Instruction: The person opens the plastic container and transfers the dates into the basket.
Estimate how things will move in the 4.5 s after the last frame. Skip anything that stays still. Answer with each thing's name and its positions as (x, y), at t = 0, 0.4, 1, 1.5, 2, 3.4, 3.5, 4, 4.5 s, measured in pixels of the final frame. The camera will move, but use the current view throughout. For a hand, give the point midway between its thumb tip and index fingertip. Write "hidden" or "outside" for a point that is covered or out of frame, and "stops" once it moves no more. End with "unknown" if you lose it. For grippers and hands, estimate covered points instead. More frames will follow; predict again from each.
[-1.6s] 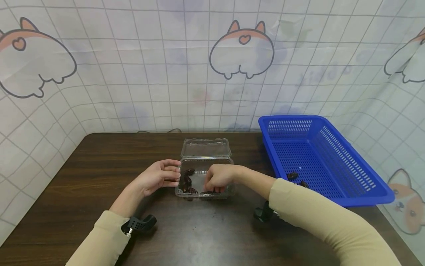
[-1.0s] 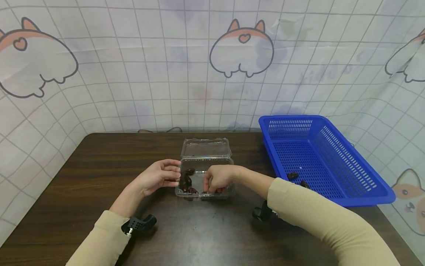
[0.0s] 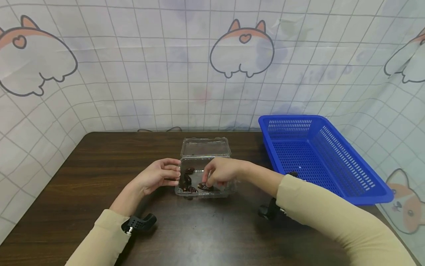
dark brown date: (206, 187) (208, 180) (223, 167) (240, 158) (260, 152) (302, 166) (302, 168) hidden hidden
right hand: (206, 182) (208, 176) (223, 164) (240, 155) (260, 150) (300, 163) (300, 164) (295, 161) (278, 152)

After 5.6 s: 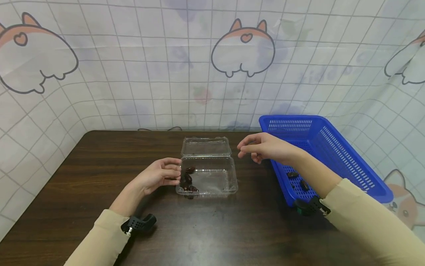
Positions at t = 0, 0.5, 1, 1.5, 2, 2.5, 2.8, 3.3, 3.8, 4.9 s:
dark brown date: (193, 188) (193, 188) (193, 188) (193, 188) (193, 188) (193, 188) (193, 189) (194, 189) (197, 186) (219, 170)
right hand: (238, 148) (220, 156) (209, 169) (200, 177) (195, 182) (195, 186) (195, 188) (197, 188) (197, 184) (217, 167)

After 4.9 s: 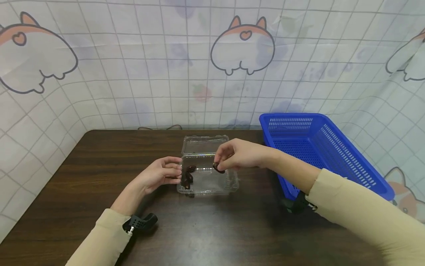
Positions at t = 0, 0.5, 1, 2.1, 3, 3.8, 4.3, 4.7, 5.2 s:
dark brown date: (218, 168) (248, 154) (277, 151) (299, 159) hidden hidden hidden hidden hidden
right hand: (217, 166) (246, 153) (273, 149) (295, 156) (291, 155) (267, 145) (246, 145) (227, 149) (208, 157)

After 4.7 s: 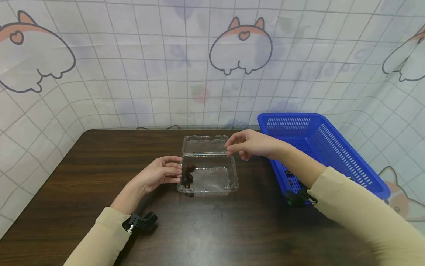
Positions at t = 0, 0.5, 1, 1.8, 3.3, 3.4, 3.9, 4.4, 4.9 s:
dark brown date: (191, 169) (191, 169) (191, 169) (191, 169) (187, 172) (186, 173) (187, 174) (189, 169) (193, 161)
right hand: (226, 149) (207, 157) (198, 165) (194, 166) (186, 172) (186, 173) (187, 171) (190, 165) (194, 158)

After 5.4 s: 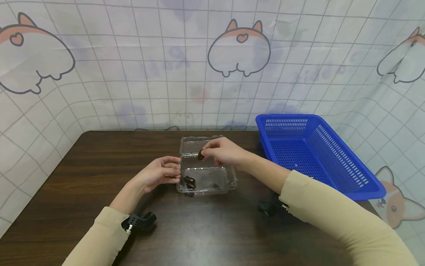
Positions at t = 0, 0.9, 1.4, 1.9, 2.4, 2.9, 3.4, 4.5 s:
dark brown date: (201, 155) (238, 147) (260, 145) (279, 145) (290, 149) (283, 166) hidden hidden
right hand: (201, 153) (239, 144) (258, 142) (277, 142) (289, 146) (291, 149) (278, 144) (234, 145)

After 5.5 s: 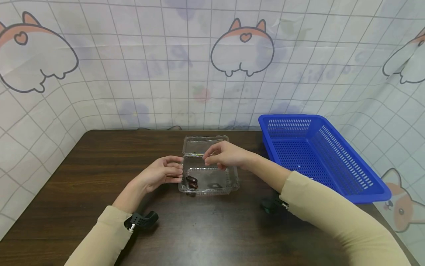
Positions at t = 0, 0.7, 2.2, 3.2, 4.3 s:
dark brown date: (192, 180) (192, 180) (190, 183) (202, 169) (253, 149)
right hand: (204, 160) (195, 173) (191, 182) (201, 168) (250, 148)

